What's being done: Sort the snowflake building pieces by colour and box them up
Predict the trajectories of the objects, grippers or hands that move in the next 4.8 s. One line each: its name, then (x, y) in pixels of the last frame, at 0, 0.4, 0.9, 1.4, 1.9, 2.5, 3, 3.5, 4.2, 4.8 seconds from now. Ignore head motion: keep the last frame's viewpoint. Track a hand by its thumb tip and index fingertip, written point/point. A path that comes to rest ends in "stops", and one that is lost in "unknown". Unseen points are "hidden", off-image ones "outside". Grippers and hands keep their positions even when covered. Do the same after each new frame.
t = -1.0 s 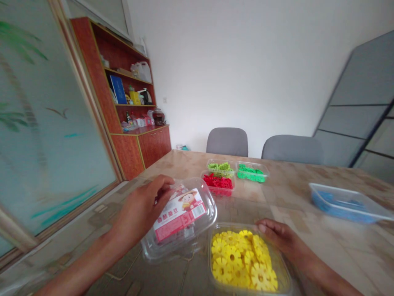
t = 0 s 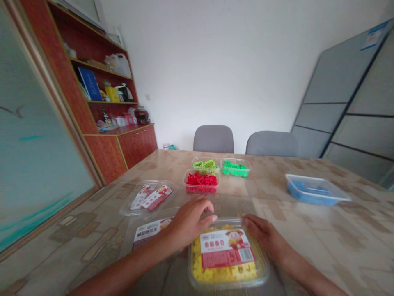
clear tub of yellow pieces: (226, 261) (227, 261) (227, 260) (229, 265) (230, 264) (235, 268) (240, 274) (239, 270) (232, 268) (231, 270)
clear lid with red farmer label: (227, 248) (225, 248) (225, 247) (227, 253) (228, 253) (231, 255) (234, 259) (233, 258) (229, 257) (228, 258)
left hand: (213, 218)/(213, 216) (198, 225)/(195, 232) (199, 223)/(195, 231) (201, 229)/(196, 234) (201, 226)/(197, 232) outside/(236, 243) outside/(237, 245) outside/(242, 254) outside/(232, 252) outside/(229, 254)
right hand: (242, 219)/(243, 233) (242, 220)/(241, 232) (242, 217)/(241, 230) (244, 217)/(238, 227) (243, 219)/(242, 228) (244, 221)/(241, 233) (254, 251)/(245, 233) (258, 256)/(246, 234) unknown

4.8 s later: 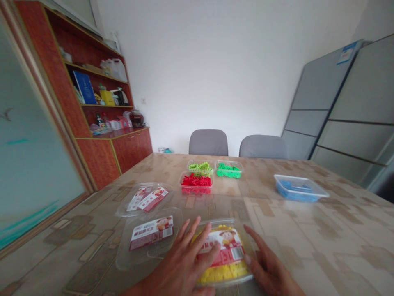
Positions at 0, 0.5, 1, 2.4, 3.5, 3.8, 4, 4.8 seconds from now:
clear tub of yellow pieces: (222, 261) (219, 256) (211, 253) (326, 217) (342, 218) stops
clear lid with red farmer label: (219, 248) (219, 246) (213, 243) (331, 207) (346, 210) stops
left hand: (206, 295)/(221, 248) (197, 283)/(198, 230) (201, 279)/(196, 231) (246, 282)/(249, 240) (215, 286)/(227, 256) (172, 228)/(183, 211) (156, 215)/(162, 202) (151, 220)/(156, 217)
right hand: (246, 253)/(243, 227) (248, 258)/(238, 225) (226, 275)/(206, 227) (283, 190)/(277, 179) (286, 188)/(281, 185) (232, 215)/(229, 223) (213, 229)/(205, 235) (198, 238)/(188, 244)

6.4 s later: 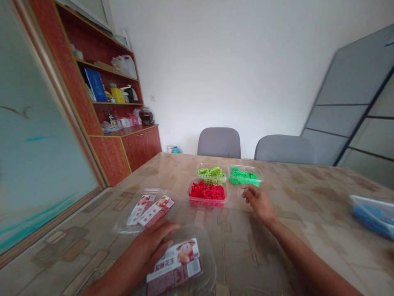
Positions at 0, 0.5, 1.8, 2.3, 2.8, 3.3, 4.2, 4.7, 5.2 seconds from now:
clear lid with dark red peanut label: (174, 267) (139, 240) stops
clear lid with red snack label: (156, 211) (158, 212) outside (149, 276) (260, 280) (258, 281) outside outside outside
clear tub of red pieces: (207, 193) (207, 194) hidden (254, 283) (258, 292) (256, 295) outside outside outside
left hand: (171, 240)/(181, 229) (148, 215)/(153, 205) (188, 282)/(198, 277) (148, 237)/(159, 227) (232, 235)/(241, 232) (224, 243)/(222, 239) (227, 256)/(212, 261) (222, 254)/(212, 265) (222, 280)/(212, 277)
right hand: (246, 190)/(241, 188) (229, 191)/(226, 194) unknown

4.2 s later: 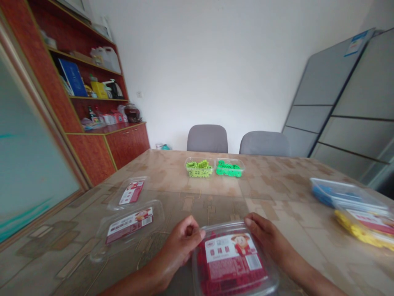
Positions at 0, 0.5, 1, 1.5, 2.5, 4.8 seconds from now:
clear lid with red snack label: (233, 257) (234, 257) (230, 259) (232, 261) (229, 255) (222, 243)
clear tub of red pieces: (233, 268) (233, 268) (229, 271) (231, 272) (230, 273) (222, 248)
left hand: (209, 228)/(196, 236) (204, 226)/(197, 238) (203, 243)/(196, 245) (199, 231)/(195, 244) (204, 244)/(196, 244) (196, 234)/(198, 221)

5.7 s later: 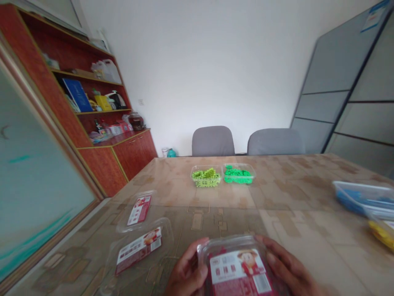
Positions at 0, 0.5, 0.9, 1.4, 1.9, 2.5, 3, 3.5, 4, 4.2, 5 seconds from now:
clear lid with red snack label: (239, 273) (241, 272) (242, 277) (242, 278) (246, 283) (247, 284) (230, 271) (177, 206) stops
clear lid with red snack label: (139, 210) (139, 210) (139, 210) (139, 210) (139, 210) (139, 210) (139, 210) (138, 208) (136, 207) (127, 194) (232, 281)
clear tub of red pieces: (240, 280) (243, 288) (245, 291) (243, 290) (247, 292) (249, 295) (245, 282) (242, 274) (243, 274) (242, 273) outside
left hand: (206, 265)/(208, 241) (210, 263)/(209, 240) (210, 264)/(209, 241) (209, 268)/(210, 240) (211, 269)/(212, 243) (213, 272)/(214, 244) (198, 241)/(202, 227) (154, 203)/(155, 196) (121, 207)/(118, 214) (114, 196)/(112, 199) (210, 248)/(208, 248)
right hand: (270, 251)/(256, 238) (270, 249)/(256, 235) (271, 252)/(256, 234) (271, 254)/(256, 236) (260, 242)/(262, 261) (261, 242)/(252, 252) (267, 235)/(255, 241) (263, 239)/(252, 243) (267, 236)/(256, 240) (270, 236)/(259, 238) (271, 254)/(256, 240)

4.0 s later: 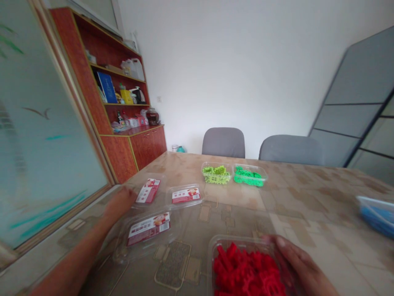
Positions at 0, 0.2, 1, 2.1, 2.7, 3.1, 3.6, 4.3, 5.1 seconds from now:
clear lid with red snack label: (148, 191) (141, 177) (239, 271) (249, 274) (248, 273) (250, 278) (253, 288) (254, 291) (255, 293)
clear tub of red pieces: (248, 271) (247, 270) (252, 292) (251, 288) (251, 287) (252, 290) outside outside outside
left hand: (135, 188)/(131, 194) (130, 177)/(128, 179) (218, 235)/(216, 235) (219, 238)/(217, 245) (222, 235)/(213, 245) (223, 238)/(213, 249) (222, 242)/(213, 255) (221, 250)/(211, 260) (216, 243)/(219, 254)
right hand: (277, 236)/(264, 240) (281, 236)/(268, 239) (283, 251)/(265, 238) (272, 242)/(265, 246) (269, 241)/(266, 244) (270, 242)/(265, 243) (271, 245)/(270, 253) (268, 244)/(265, 250) (270, 240)/(264, 251)

